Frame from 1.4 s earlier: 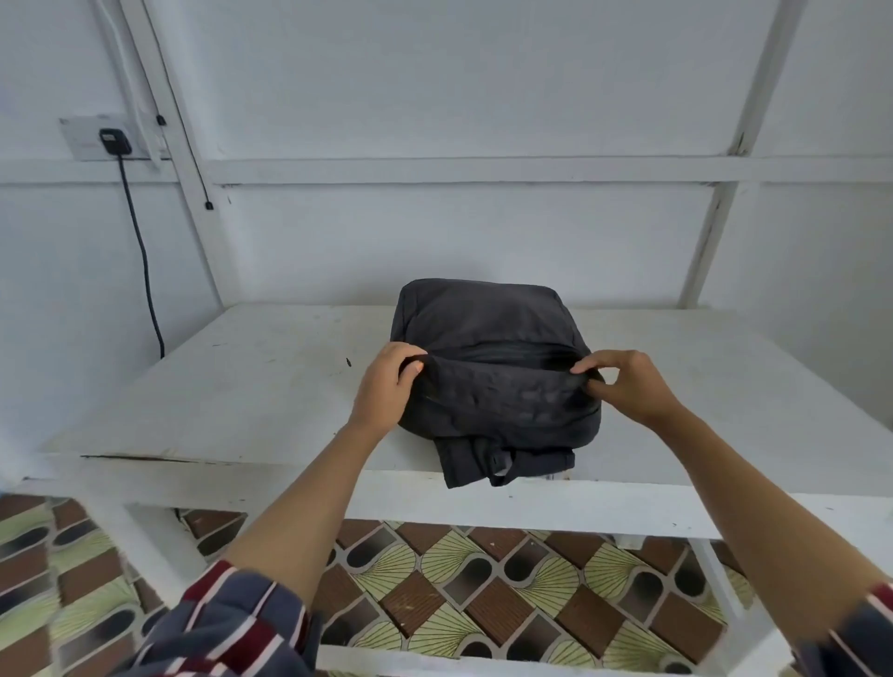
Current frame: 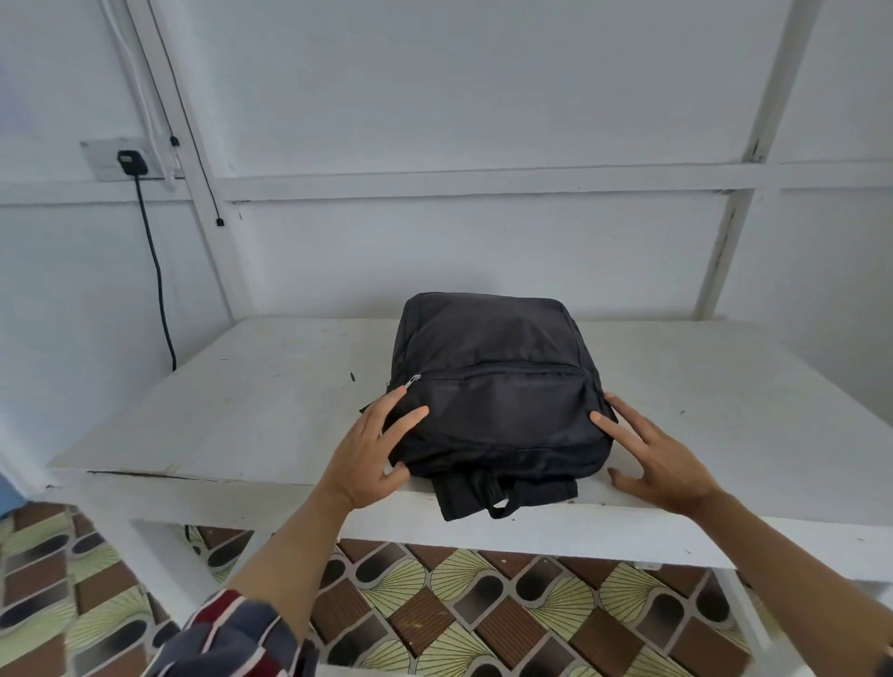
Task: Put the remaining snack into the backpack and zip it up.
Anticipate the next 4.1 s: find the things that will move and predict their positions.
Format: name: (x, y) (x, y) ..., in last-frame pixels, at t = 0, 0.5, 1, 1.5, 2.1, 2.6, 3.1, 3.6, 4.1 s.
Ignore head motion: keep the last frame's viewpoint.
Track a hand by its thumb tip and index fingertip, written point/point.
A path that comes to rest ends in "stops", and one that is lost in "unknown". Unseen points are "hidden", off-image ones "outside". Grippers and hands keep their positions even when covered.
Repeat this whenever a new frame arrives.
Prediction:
black backpack: (498, 391) (498, 391) (499, 392) (503, 384) (486, 260) (484, 256) (484, 252) (482, 251) (486, 245)
left hand: (405, 456)/(422, 403) (418, 460)/(436, 408) (416, 454)/(407, 432) (411, 414)/(410, 414) (410, 166)/(419, 172) (423, 156)/(415, 144) (419, 133)/(428, 144) (428, 128)/(419, 154) (435, 126)/(434, 150)
right hand: (600, 479)/(591, 406) (598, 456)/(576, 409) (591, 453)/(583, 407) (589, 405)/(571, 402) (564, 183)/(559, 176) (553, 152)/(546, 144) (554, 137)/(542, 149) (554, 130)/(552, 160) (551, 127)/(541, 143)

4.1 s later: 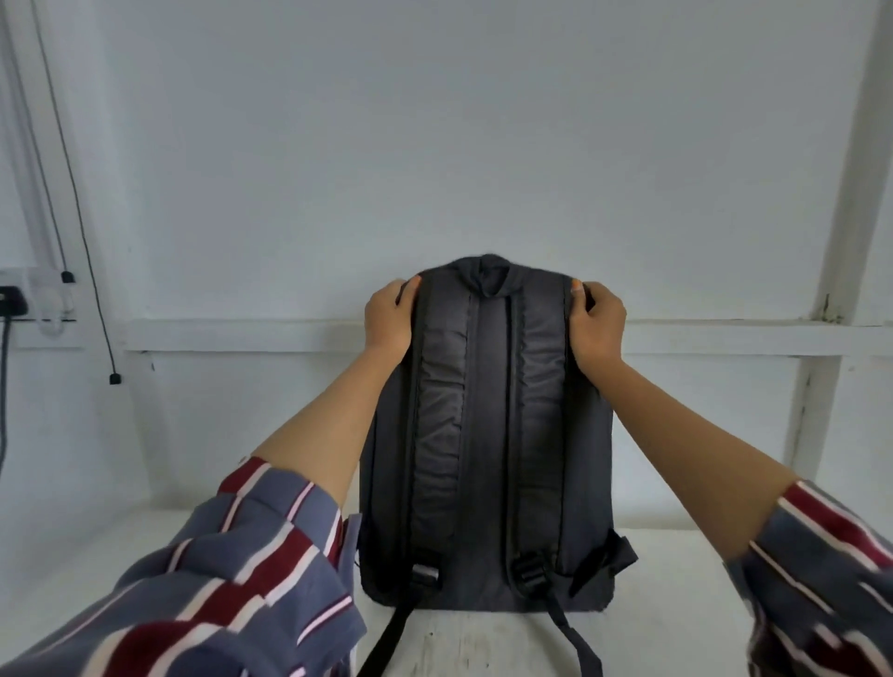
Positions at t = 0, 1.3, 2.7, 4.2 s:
left hand: (415, 276)/(413, 308) (473, 522)/(431, 449) (409, 318)/(384, 311) (403, 307)/(404, 310)
right hand: (579, 282)/(564, 301) (504, 534)/(541, 482) (572, 318)/(579, 308) (565, 304)/(555, 320)

